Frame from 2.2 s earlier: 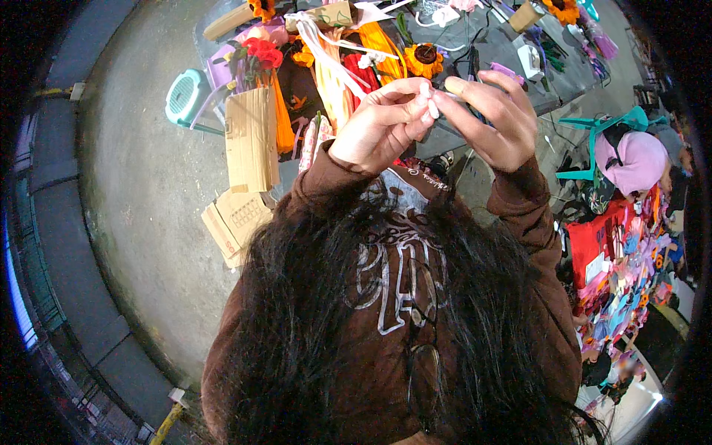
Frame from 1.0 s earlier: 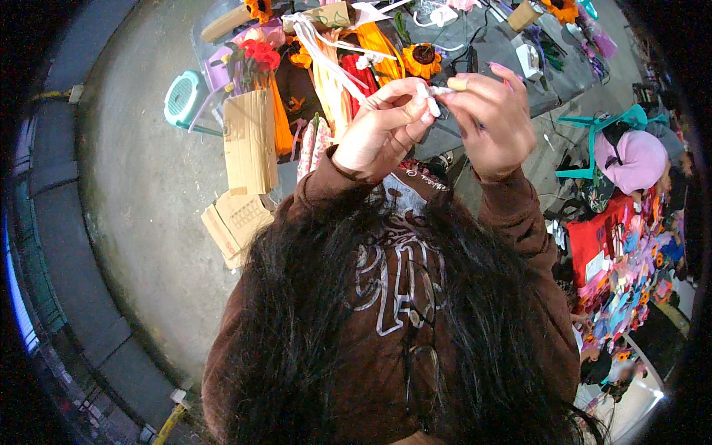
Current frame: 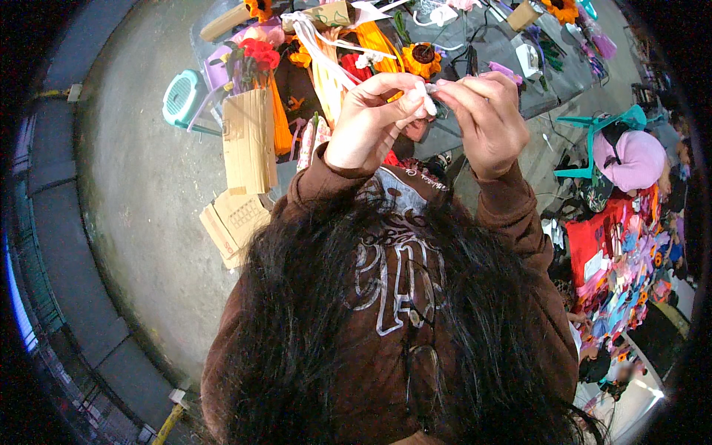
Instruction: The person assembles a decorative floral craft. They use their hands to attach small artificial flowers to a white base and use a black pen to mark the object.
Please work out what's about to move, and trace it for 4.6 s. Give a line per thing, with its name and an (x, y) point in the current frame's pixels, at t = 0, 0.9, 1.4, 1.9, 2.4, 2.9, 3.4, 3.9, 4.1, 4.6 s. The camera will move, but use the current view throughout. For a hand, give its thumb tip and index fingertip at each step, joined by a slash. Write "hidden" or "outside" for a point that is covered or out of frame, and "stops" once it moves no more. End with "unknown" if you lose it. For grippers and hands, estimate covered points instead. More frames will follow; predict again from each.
small pale pink pipe-cleaner flower: (427, 98) (437, 96) (425, 90) (420, 99) (421, 106) (414, 111) (410, 108) (401, 92) (403, 97) (408, 96)
left hand: (412, 95)/(415, 80) (427, 107)/(421, 78) (423, 104)/(416, 69) (413, 101)/(413, 91) (408, 99)/(414, 91) (407, 102)/(417, 100) (403, 98)/(413, 97) (393, 93)/(395, 83) (397, 100)/(403, 95) (402, 94)/(405, 88)
right hand: (450, 101)/(451, 83) (442, 92)/(447, 83) (435, 96)/(436, 90) (423, 105)/(426, 90) (438, 91)/(432, 89) (432, 93)/(431, 87) (427, 94)/(433, 88) (429, 75)/(424, 74) (422, 79)/(412, 75) (418, 84)/(421, 82)

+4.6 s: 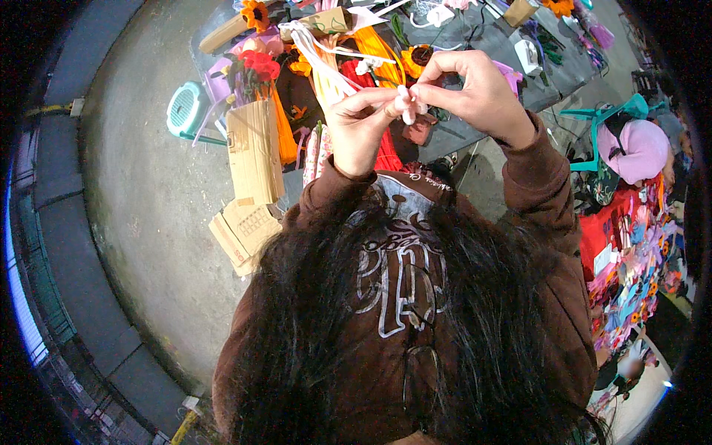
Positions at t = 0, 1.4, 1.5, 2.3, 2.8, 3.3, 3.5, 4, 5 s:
small pale pink pipe-cleaner flower: (408, 103) (387, 93) (386, 91) (393, 92) (400, 97) (395, 87) (397, 92) (388, 84) (406, 99)
left hand: (403, 102)/(405, 95) (384, 94)/(385, 85) (384, 95)/(385, 85) (384, 96)/(384, 84) (394, 97)/(397, 87) (392, 91)/(393, 83) (392, 94)/(393, 85) (386, 88)/(385, 75) (399, 102)/(403, 90)
right hand: (418, 91)/(421, 88) (410, 74)/(415, 69) (406, 76)/(411, 71) (411, 85)/(414, 75) (412, 78)/(416, 71) (414, 72)/(416, 62) (412, 76)/(416, 66) (412, 81)/(412, 71) (422, 87)/(425, 75)

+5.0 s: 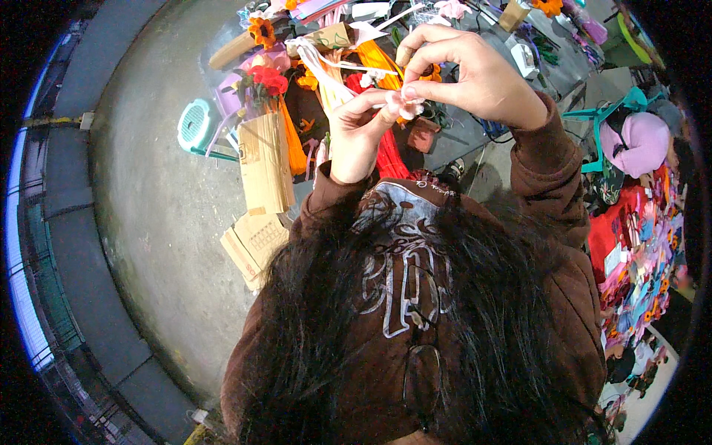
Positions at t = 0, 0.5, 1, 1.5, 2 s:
left hand: (398, 108)/(401, 97) (389, 106)/(392, 99) (391, 109)/(391, 102) (389, 106)/(383, 87) (386, 107)/(387, 96)
right hand: (416, 91)/(419, 80) (406, 86)/(412, 76) stops

